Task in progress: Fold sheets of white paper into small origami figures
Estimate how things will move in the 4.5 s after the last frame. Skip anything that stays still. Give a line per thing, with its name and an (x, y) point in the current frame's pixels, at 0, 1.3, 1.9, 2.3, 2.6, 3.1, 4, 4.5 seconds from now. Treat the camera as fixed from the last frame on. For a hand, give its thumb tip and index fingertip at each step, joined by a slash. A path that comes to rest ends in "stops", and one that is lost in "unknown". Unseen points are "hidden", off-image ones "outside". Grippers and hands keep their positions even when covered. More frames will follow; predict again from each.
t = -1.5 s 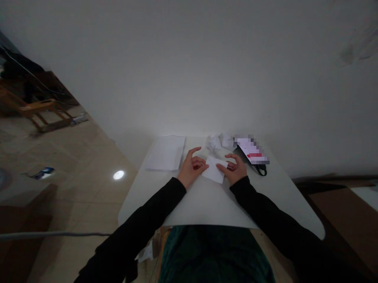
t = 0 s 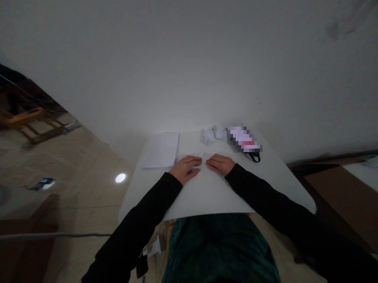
left hand: (199, 171)/(203, 164) (197, 159)/(194, 160) (201, 160)/(200, 157) (201, 159)/(200, 158) (201, 159)/(201, 160) (210, 171)/(213, 160) (209, 177)/(196, 162) (206, 162)/(201, 153)
right hand: (207, 165)/(207, 167) (207, 155)/(210, 159) (207, 156)/(211, 160) (209, 158)/(207, 157) (210, 167)/(203, 162) (215, 165)/(212, 163) (217, 165)/(210, 161) (210, 163)/(211, 163)

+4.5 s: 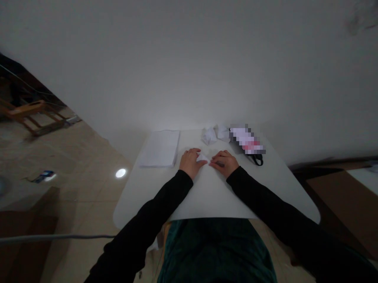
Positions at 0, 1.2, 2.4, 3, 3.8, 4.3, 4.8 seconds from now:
white paper origami piece: (204, 158) (207, 151) (210, 151) (214, 154) (214, 159) (210, 154) (211, 157)
left hand: (206, 163)/(201, 153) (208, 152)/(204, 151) (203, 148)/(200, 144) (215, 158)/(212, 156) (214, 159)/(219, 149) (211, 154)/(213, 148) (214, 156)/(215, 150)
right hand: (210, 163)/(211, 164) (213, 158)/(213, 154) (213, 161)/(215, 159) (217, 154)/(220, 159) (216, 156)/(214, 157) (212, 162)/(212, 156) (212, 160)/(212, 157)

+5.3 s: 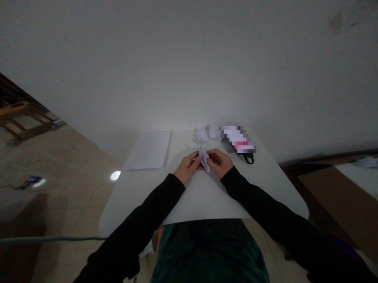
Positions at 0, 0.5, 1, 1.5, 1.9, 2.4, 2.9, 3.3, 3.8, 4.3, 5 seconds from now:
white paper origami piece: (204, 158) (206, 159) (202, 158) (200, 159) (202, 161) (204, 158) (207, 159) (207, 164) (207, 167) (201, 154) (196, 152)
left hand: (204, 158)/(209, 154) (202, 156)/(209, 156) (197, 153)/(202, 153) (206, 165)/(205, 155) (206, 169)/(203, 151) (207, 164)/(202, 157) (207, 160)/(204, 156) (208, 164)/(203, 153) (209, 164)/(202, 153) (203, 156)/(199, 153) (197, 151)/(194, 153)
right hand: (206, 160)/(205, 156) (207, 158)/(208, 155) (209, 157)/(207, 155) (210, 161)/(204, 158) (207, 159)/(207, 153) (206, 158)/(210, 153) (210, 154)/(212, 157) (206, 158)/(205, 157) (209, 159)/(211, 159) (203, 157)/(204, 154) (200, 152)/(197, 153)

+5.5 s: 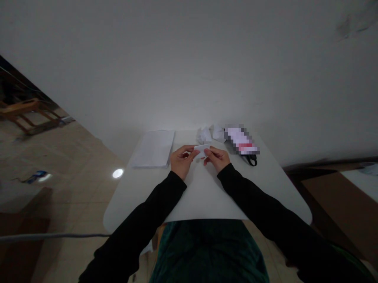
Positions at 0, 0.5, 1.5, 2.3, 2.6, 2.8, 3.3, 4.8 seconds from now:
white paper origami piece: (201, 151) (200, 152) (203, 150) (199, 156) (199, 159) (199, 163) (199, 162) (194, 161)
left hand: (199, 151)/(197, 148) (197, 149)/(195, 151) (205, 155)/(202, 155) (201, 157)/(200, 155) (197, 158)/(196, 158) (194, 165)/(197, 165) (198, 163)/(198, 163) (189, 164)/(190, 163)
right hand: (205, 151)/(201, 154) (206, 151)/(203, 154) (206, 151)/(211, 156) (203, 158)/(204, 157) (206, 160)/(207, 158) (205, 165)/(206, 164) (204, 167)/(208, 166) (201, 162)/(197, 165)

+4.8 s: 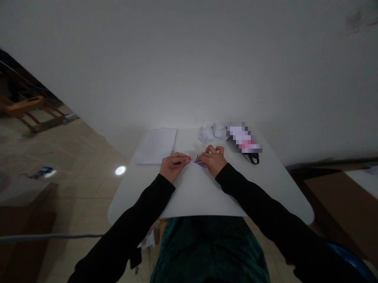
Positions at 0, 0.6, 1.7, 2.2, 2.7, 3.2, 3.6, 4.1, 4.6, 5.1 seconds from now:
white paper origami piece: (196, 159) (182, 158) (188, 154) (192, 154) (190, 156) (191, 155) (191, 156) (187, 155) (186, 155) (190, 152)
left hand: (190, 161)/(192, 161) (177, 147)/(186, 149) (195, 153)/(190, 141) (189, 150)/(192, 140) (181, 150)/(187, 139) (187, 150)/(189, 141) (198, 152)/(198, 146) (191, 148)/(190, 144) (178, 143)/(189, 140) (187, 147)/(191, 152)
right hand: (203, 160)/(198, 163) (186, 161)/(180, 163) (187, 157)/(189, 159) (189, 158)/(192, 159) (189, 157)/(188, 158) (189, 158)/(185, 153) (192, 157)/(190, 156) (189, 158)/(188, 159) (188, 155)/(190, 155) (195, 147)/(197, 147)

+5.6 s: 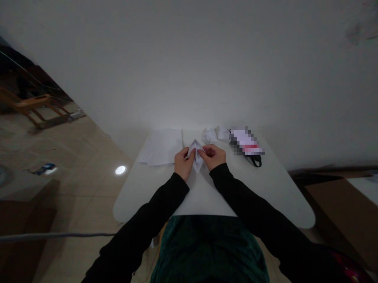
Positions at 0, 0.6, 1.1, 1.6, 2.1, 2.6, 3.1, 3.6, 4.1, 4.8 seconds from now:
white paper origami piece: (196, 154) (197, 161) (199, 163) (200, 163) (197, 157) (196, 155) (198, 153) (192, 140) (194, 135) (194, 137)
left hand: (196, 150)/(197, 152) (197, 150)/(197, 151) (197, 152)/(198, 152) (199, 152)/(199, 153) (196, 151)/(195, 155) (196, 151)/(194, 150) (198, 154)/(196, 158) (193, 144)/(184, 134) (185, 139)/(182, 132) (182, 163)/(184, 147)
right hand: (199, 151)/(201, 150) (199, 151)/(200, 154) (200, 153)/(200, 152) (201, 151)/(205, 155) (199, 151)/(199, 159) (199, 153)/(199, 158) (200, 152)/(202, 159) (195, 154)/(201, 142) (196, 146)/(196, 146) (195, 145)/(195, 142)

